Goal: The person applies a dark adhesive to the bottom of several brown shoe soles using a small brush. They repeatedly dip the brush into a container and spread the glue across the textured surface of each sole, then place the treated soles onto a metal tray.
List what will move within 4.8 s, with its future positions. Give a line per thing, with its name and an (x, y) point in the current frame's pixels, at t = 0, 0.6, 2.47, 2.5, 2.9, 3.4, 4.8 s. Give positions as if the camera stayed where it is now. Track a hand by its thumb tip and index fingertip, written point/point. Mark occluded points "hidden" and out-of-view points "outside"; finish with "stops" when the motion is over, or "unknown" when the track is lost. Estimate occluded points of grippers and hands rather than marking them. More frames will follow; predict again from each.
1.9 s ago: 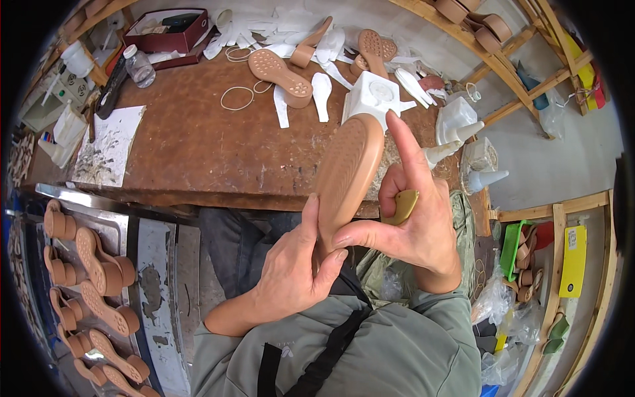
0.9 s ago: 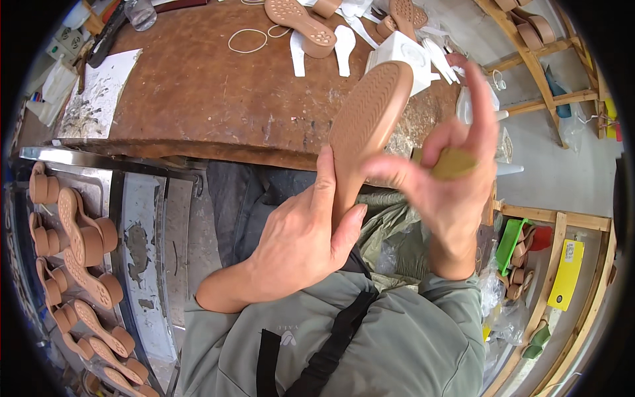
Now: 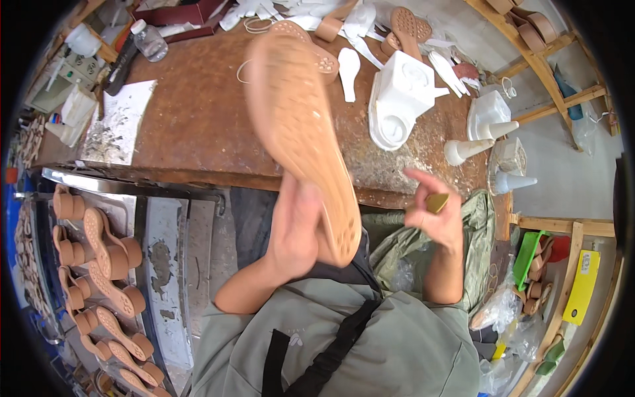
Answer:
brown block-heel shoe sole: (303, 149) (349, 118) (315, 184) (314, 185) (323, 150) (280, 171) (99, 353)
yellow glue brush: (436, 202) (420, 203) (459, 242) (459, 242) (440, 228) hidden (298, 168)
left hand: (316, 183)/(322, 149) (377, 135)/(255, 78) (235, 248)/(179, 108) (241, 254)/(178, 107) (330, 190)/(268, 109) (309, 221)/(267, 179) (98, 350)/(100, 355)
right hand: (398, 220)/(408, 170) (447, 186)/(398, 151) (415, 286)/(416, 203) (416, 287)/(417, 204) (381, 253)/(403, 183) (318, 225)/(310, 192) (273, 134)/(290, 124)

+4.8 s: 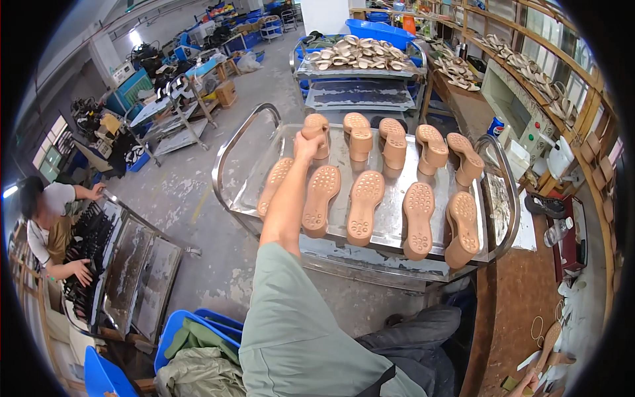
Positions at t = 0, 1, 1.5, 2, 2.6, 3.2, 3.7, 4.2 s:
yellow glue brush: (512, 383) outside outside outside outside outside outside outside
brown block-heel shoe sole: hidden (539, 343) (510, 360) (536, 356) (517, 395) outside outside outside
left hand: (322, 137)/(310, 132) (542, 347)/(540, 347) (495, 355)/(512, 356) (518, 382)/(551, 350) outside/(517, 366) unknown
right hand: (532, 369)/(532, 373) outside outside outside outside outside outside outside

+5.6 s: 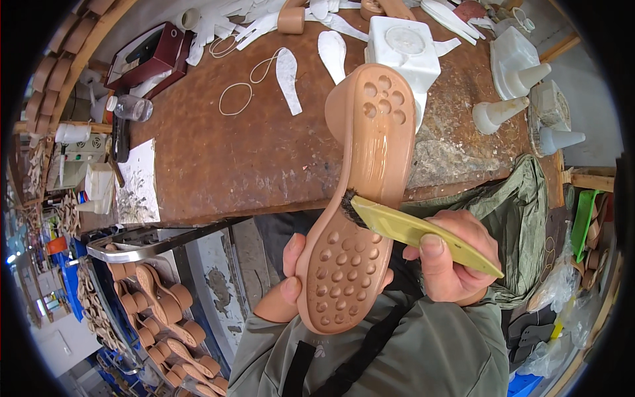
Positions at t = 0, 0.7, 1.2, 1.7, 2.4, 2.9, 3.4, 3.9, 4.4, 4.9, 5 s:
yellow glue brush: (422, 234) (384, 296) (454, 184) (393, 270) (436, 128) (421, 127) (409, 186) (380, 281) (359, 337) (370, 349) (374, 348)
brown block-heel shoe sole: (362, 198) (360, 193) (358, 199) (355, 193) (332, 145) (336, 146) (349, 151) (356, 187) (350, 225) (378, 274) (383, 278)
left hand: (262, 261)/(347, 214) (261, 245)/(338, 196) (267, 237)/(352, 210) (246, 273)/(302, 197) (360, 194)/(293, 161) (360, 196)/(297, 167) (375, 218)/(321, 171) (367, 285)/(299, 231) (377, 290)/(279, 255) (380, 322)/(305, 269) (382, 325)/(317, 270)
right hand: (417, 236)/(427, 217) (380, 291)/(386, 279) (461, 185)/(461, 168) (390, 271)/(397, 260) (436, 127)/(433, 121) (419, 128)/(418, 123) (413, 187)/(411, 172) (377, 281)/(382, 267) (360, 336)/(361, 328) (373, 344)/(370, 344) (375, 344)/(373, 345)

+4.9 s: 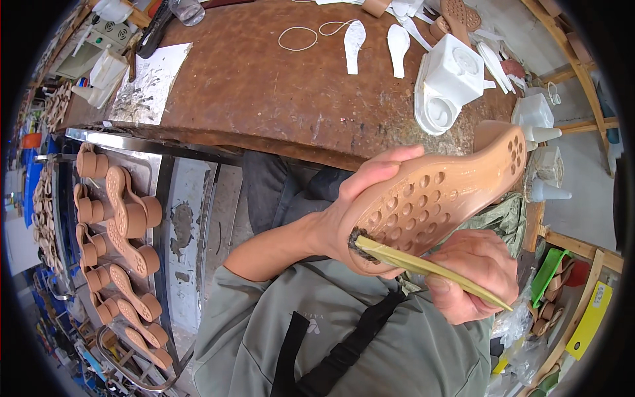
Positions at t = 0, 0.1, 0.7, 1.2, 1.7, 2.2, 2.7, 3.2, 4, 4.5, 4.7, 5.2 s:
yellow glue brush: (429, 270) (431, 269) (440, 278) (445, 279) (478, 170) (434, 173) (426, 212) (440, 220) (460, 131) (453, 130) (461, 131) (454, 143)
brown block-heel shoe sole: (442, 197) (443, 203) (434, 228) (434, 232) (373, 166) (388, 187) (386, 186) (389, 184) (370, 171) (374, 141) (374, 142) (412, 149)
left hand: (407, 267)/(392, 165) (406, 272)/(404, 169) (391, 295)/(427, 182) (385, 298)/(430, 186) (307, 147)/(385, 106) (320, 135)/(405, 115) (308, 128)/(407, 113) (315, 128)/(407, 115) (350, 185)/(368, 173) (358, 151)/(369, 139) (356, 148)/(370, 143) (387, 162)/(405, 152)
right hand: (424, 270)/(440, 256) (426, 271)/(441, 258) (437, 277)/(444, 268) (452, 280)/(451, 274) (489, 172)/(486, 160) (429, 179)/(442, 157) (419, 219)/(437, 198) (439, 227)/(446, 208) (460, 131)/(460, 127) (451, 127)/(449, 125) (463, 126)/(459, 127) (457, 143)/(458, 134)

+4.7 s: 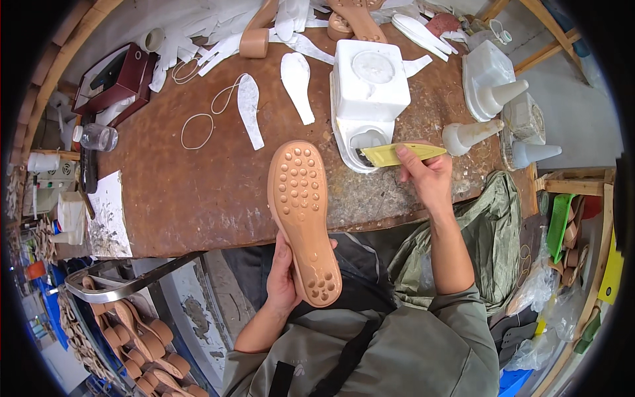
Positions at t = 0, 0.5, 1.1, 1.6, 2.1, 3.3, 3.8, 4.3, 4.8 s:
yellow glue brush: (401, 154) (366, 235) (371, 303) (376, 336) (362, 367) (353, 381) (365, 386) (371, 371) (422, 286)
brown block-heel shoe sole: (304, 222) (322, 255) (312, 299) (304, 309) (280, 326) (315, 324) (336, 334) (328, 353) (343, 323)
left hand: (284, 245)/(303, 219) (292, 293)/(327, 239) (286, 335)/(327, 272) (281, 334)/(312, 264) (259, 316)/(297, 257) (297, 287)/(343, 269) (324, 298)/(361, 286) (328, 307)/(367, 294) (307, 314)/(348, 277)
right hand: (400, 148)/(397, 149) (369, 235)/(369, 219) (370, 304)/(375, 290) (377, 341)/(380, 328) (365, 366)/(369, 362) (359, 382)/(350, 381) (364, 387)/(355, 384) (363, 379)/(356, 371) (423, 293)/(417, 279)

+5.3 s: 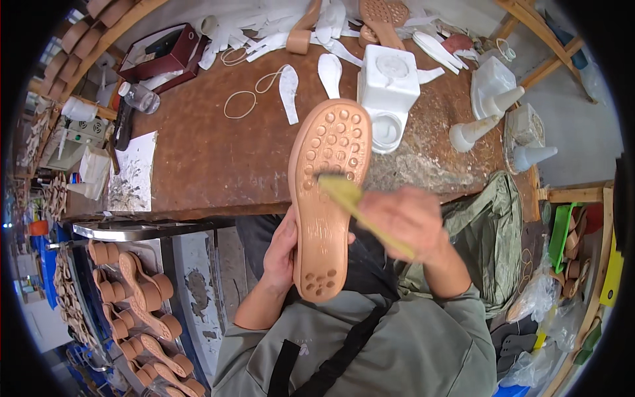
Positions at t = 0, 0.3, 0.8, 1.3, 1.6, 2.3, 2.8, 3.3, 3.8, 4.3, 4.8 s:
yellow glue brush: (362, 211) (428, 164) (420, 118) (392, 132) (409, 148) (471, 168) (472, 162) (455, 155) (420, 108) (427, 78) (414, 137)
brown block-heel shoe sole: (327, 198) (301, 189) (170, 295) (146, 321) (149, 329) stops
crossed pair of brown shoe soles: (382, 22) (382, 22) (382, 22) (382, 22) (382, 22) (385, 26) (230, 56) (199, 133) stops
brown block-heel shoe sole: (303, 30) (303, 30) (303, 30) (303, 30) (303, 30) (303, 30) (303, 30) (298, 19) (244, 160) (259, 147) (284, 159)
left hand: (290, 219)/(322, 192) (264, 215)/(286, 189) (242, 337)/(183, 322) (163, 320)/(154, 333) (196, 225)/(180, 212) (386, 27)/(378, 27) (222, 52)/(225, 50) (309, 43)/(282, 34) (222, 197)/(204, 183) (279, 160)/(244, 130) (313, 192)/(233, 157)
right hand: (370, 221)/(364, 208) (436, 163)/(431, 156) (433, 120)/(420, 125) (403, 131)/(397, 142) (415, 145)/(409, 138) (478, 166)/(478, 160) (478, 161)/(477, 152) (461, 151)/(457, 144) (423, 118)/(424, 99) (429, 76)/(426, 72) (414, 136)/(411, 133)

